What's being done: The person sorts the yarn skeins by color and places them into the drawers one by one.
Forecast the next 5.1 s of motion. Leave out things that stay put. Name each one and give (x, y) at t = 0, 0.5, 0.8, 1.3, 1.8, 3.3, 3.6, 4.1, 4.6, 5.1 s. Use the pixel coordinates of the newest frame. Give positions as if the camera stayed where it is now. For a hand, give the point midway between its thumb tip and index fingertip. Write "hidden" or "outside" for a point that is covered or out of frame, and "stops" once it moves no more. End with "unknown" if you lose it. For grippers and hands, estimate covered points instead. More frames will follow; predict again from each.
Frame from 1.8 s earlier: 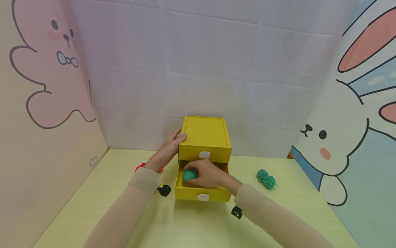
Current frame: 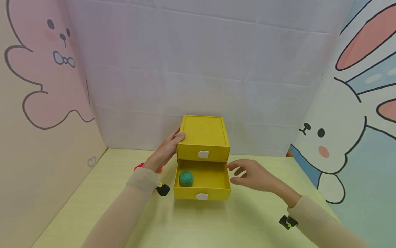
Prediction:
two-lobed green yarn skein: (264, 177) (264, 177) (264, 177) (264, 177) (263, 178) (240, 173) (235, 171) (223, 170) (212, 173) (208, 177)
right hand: (227, 175) (248, 176) (258, 172) (261, 172) (259, 174) (235, 170) (229, 169) (218, 168) (206, 173) (202, 177)

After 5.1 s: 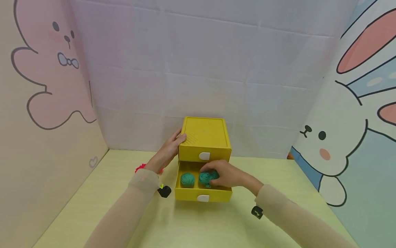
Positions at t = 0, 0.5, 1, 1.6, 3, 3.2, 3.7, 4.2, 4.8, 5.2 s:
round green yarn ball: (187, 180) (187, 180) (187, 180) (187, 180) (187, 180) (187, 180) (188, 173) (190, 165) hidden hidden
two-lobed green yarn skein: (209, 178) (209, 180) (210, 181) (210, 181) (210, 181) (210, 181) (210, 174) (210, 166) hidden hidden
yellow drawer with white handle: (204, 186) (204, 186) (204, 186) (204, 186) (204, 186) (203, 186) (203, 180) (203, 175) (203, 170) (203, 168)
right hand: (203, 178) (203, 179) (215, 173) (233, 178) (205, 204) (201, 201) (198, 190) (199, 179) (199, 173) (199, 171)

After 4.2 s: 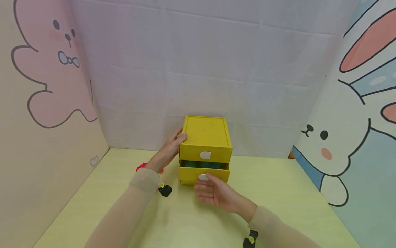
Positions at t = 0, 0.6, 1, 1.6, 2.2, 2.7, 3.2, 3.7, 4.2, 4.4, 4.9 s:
right hand: (200, 178) (200, 172) (200, 171) (201, 171) (230, 168) (233, 137) (227, 129) stops

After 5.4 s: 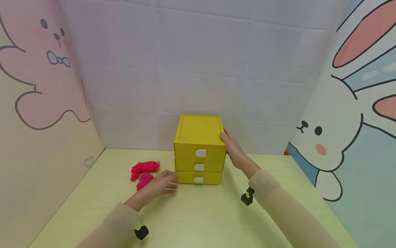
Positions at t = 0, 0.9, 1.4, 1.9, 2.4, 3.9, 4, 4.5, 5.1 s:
yellow drawer with white handle: (199, 178) (199, 178) (199, 178) (199, 178) (199, 180) (198, 189) (198, 190) (198, 193) (198, 193)
left hand: (175, 177) (194, 183) (199, 182) (201, 182) (201, 185) (200, 200) (200, 201) (200, 207) (200, 210)

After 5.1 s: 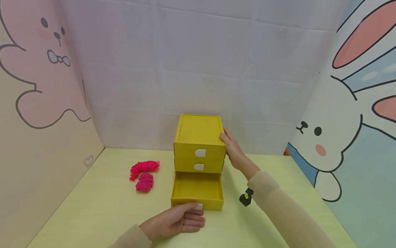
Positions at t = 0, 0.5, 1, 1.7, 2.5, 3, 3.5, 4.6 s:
short magenta yarn skein: (145, 183) (145, 183) (145, 183) (145, 183) (148, 182) (152, 181) (167, 177) (209, 190)
left hand: (199, 210) (185, 213) (156, 194) (144, 175) (151, 182) (156, 181) (171, 178) (212, 192)

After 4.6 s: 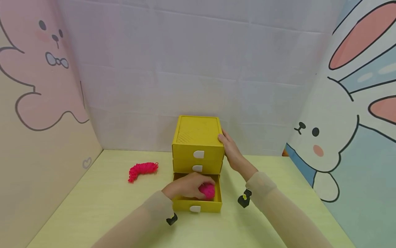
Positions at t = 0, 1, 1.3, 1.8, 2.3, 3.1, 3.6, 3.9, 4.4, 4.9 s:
long red-pink yarn skein: (142, 169) (142, 169) (142, 169) (142, 169) (142, 169) (145, 169) (148, 170) (153, 171) (166, 177) (180, 184)
left hand: (210, 193) (203, 188) (192, 184) (169, 177) (150, 163) (150, 170) (152, 171) (158, 173) (171, 179) (186, 186)

